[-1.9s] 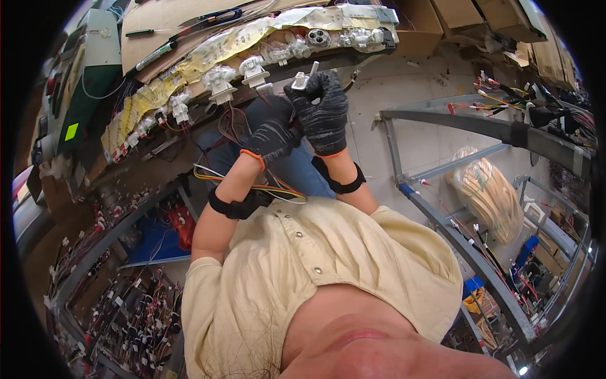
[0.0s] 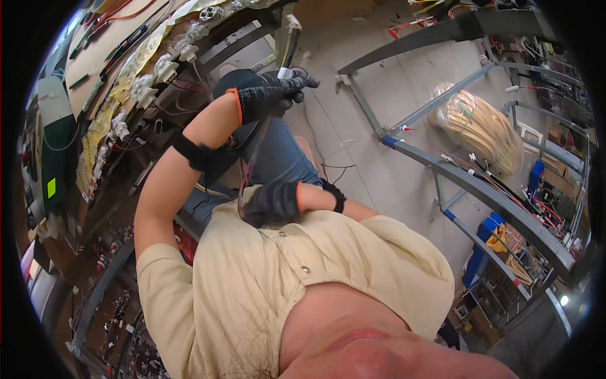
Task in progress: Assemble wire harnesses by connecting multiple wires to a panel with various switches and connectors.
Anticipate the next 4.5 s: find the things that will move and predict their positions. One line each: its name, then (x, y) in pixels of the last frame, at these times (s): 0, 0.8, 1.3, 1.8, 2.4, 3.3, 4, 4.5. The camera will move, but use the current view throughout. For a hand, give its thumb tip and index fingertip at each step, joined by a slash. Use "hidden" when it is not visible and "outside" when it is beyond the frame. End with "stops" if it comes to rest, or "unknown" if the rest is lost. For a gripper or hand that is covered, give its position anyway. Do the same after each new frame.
multicolored wire harness with white connectors: (254, 147) (220, 126) (218, 123) (211, 116) (211, 108) (212, 118) (206, 117) (202, 110)
left hand: (305, 82)/(316, 85) (271, 125)/(279, 109) (276, 133)/(281, 116) (252, 122)/(250, 108) (256, 110)/(253, 97) (263, 101)/(261, 86) (258, 94)/(261, 83) (267, 81)/(269, 67)
right hand: (258, 168)/(245, 173) (296, 64)/(291, 73) (268, 52)/(272, 51) (296, 29)/(294, 20) (307, 3)/(303, 3) (275, 33)/(268, 28) (274, 10)/(271, 15) (258, 21)/(254, 20)

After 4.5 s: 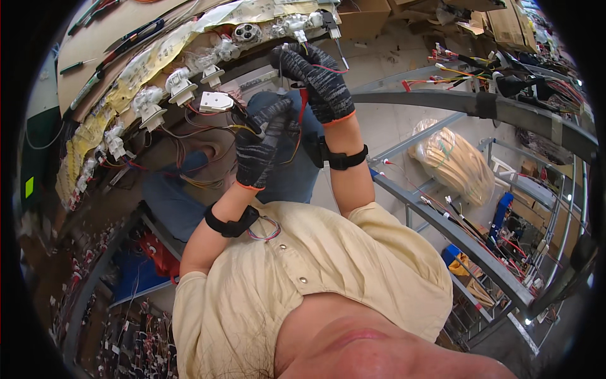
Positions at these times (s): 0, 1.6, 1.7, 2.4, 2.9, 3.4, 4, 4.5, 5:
multicolored wire harness with white connectors: (208, 142) (186, 165) (185, 165) (184, 133) (182, 139) (209, 159) (190, 164) (190, 177) (189, 182)
left hand: (280, 119)/(284, 103) (255, 117)/(244, 97) (251, 113)/(239, 95) (256, 101)/(262, 78) (265, 96)/(270, 78) (155, 177)/(159, 172) (120, 149)/(118, 140) (135, 163)/(132, 157) (108, 163)/(108, 162)
right hand: (289, 54)/(282, 49) (253, 76)/(243, 81) (253, 70)/(243, 76) (270, 58)/(269, 40) (265, 45)/(264, 19) (261, 33)/(273, 8) (271, 23)/(276, 10) stops

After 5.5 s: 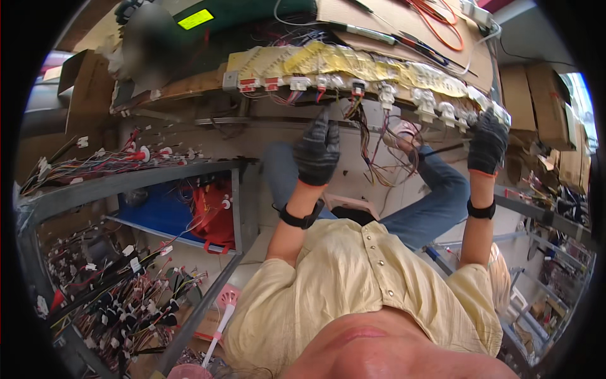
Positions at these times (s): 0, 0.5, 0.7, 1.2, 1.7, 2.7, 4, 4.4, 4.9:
multicolored wire harness with white connectors: (383, 166) (375, 160) (377, 166) (375, 166) (378, 165) (386, 170) (374, 160) (413, 151) (348, 146)
permanent marker with black cap: (367, 33) (367, 33) (367, 33) (367, 33) (367, 33) (380, 129) (392, 98) (365, 72) (365, 72)
left hand: (332, 124)/(325, 111) (306, 136)/(301, 138) (248, 115)/(241, 109) (247, 102)/(241, 92) (245, 97)/(243, 86) (362, 136)/(371, 123) (358, 118)/(356, 105) (314, 76)/(285, 62) (314, 163)/(326, 162)
right hand: (486, 118)/(490, 109) (485, 122)/(488, 104) (483, 118)/(487, 102) (483, 119)/(487, 104) (485, 123)/(488, 106) (386, 115)/(394, 108) (358, 92)/(367, 97) (346, 108)/(349, 107) (314, 156)/(314, 147)

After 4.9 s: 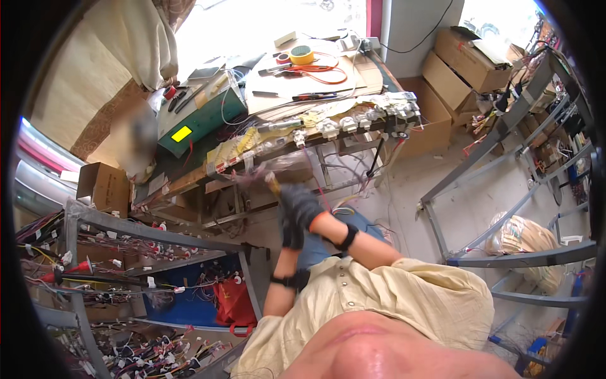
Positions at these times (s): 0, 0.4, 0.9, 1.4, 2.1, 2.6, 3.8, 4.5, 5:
multicolored wire harness with white connectors: (308, 185) (310, 221) (330, 208) (347, 224) (346, 260) (368, 253) hidden hidden hidden
left hand: (289, 207)/(298, 204) (265, 286)/(259, 287) (308, 206)/(286, 185) (326, 304)/(323, 280) (294, 270)/(290, 260) (319, 246)/(319, 243) unknown
right hand: (283, 198)/(282, 192) (373, 101)/(385, 90) (426, 75)/(419, 70) (350, 176)/(346, 168) (419, 143)/(413, 136) (409, 120)/(398, 119) unknown

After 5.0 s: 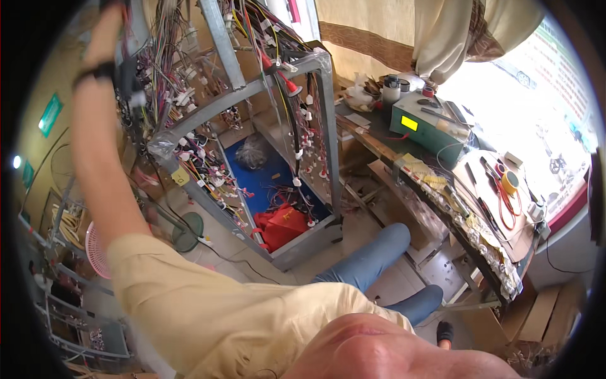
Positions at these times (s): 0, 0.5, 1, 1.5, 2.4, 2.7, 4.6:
multicolored wire harness with red and white connectors: (137, 66) (362, 211) (359, 238) (407, 237) (441, 265) (506, 263) (343, 249)
left hand: (146, 13)/(148, 10) (349, 271)/(357, 265) (368, 297)/(368, 292) (383, 292)/(388, 284) (392, 233)/(401, 221) (409, 204)/(419, 189) (331, 237)/(338, 246)
right hand: (440, 323)/(443, 323) (399, 285)/(378, 276) (378, 276)/(375, 265) (411, 247)/(407, 245) (505, 341)/(507, 325) unknown

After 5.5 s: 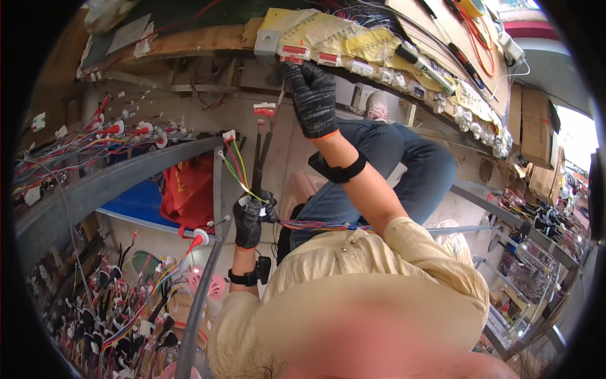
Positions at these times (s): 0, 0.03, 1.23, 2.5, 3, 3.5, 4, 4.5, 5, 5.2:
multicolored wire harness with red and white connectors: (284, 221) (284, 221) (298, 203) (304, 204) (305, 201) (330, 199) (348, 192) (361, 194) (359, 178) (364, 176)
left hand: (256, 200)/(267, 196) (257, 200)/(267, 197) (278, 189)/(284, 182) (278, 167)/(282, 170) (275, 162)/(283, 148) (299, 156)/(309, 160) (321, 150)/(333, 154) (354, 153)/(352, 162) (324, 153)/(330, 143) (279, 145)/(293, 133)
right hand: (288, 67)/(283, 70) (289, 67)/(284, 70) (317, 81)/(316, 80) (341, 100)/(340, 87) (352, 76)/(342, 76) (369, 103)/(354, 101) (373, 94)/(361, 97) (393, 116)/(383, 107) (405, 102)/(392, 103) (404, 104)/(395, 100)

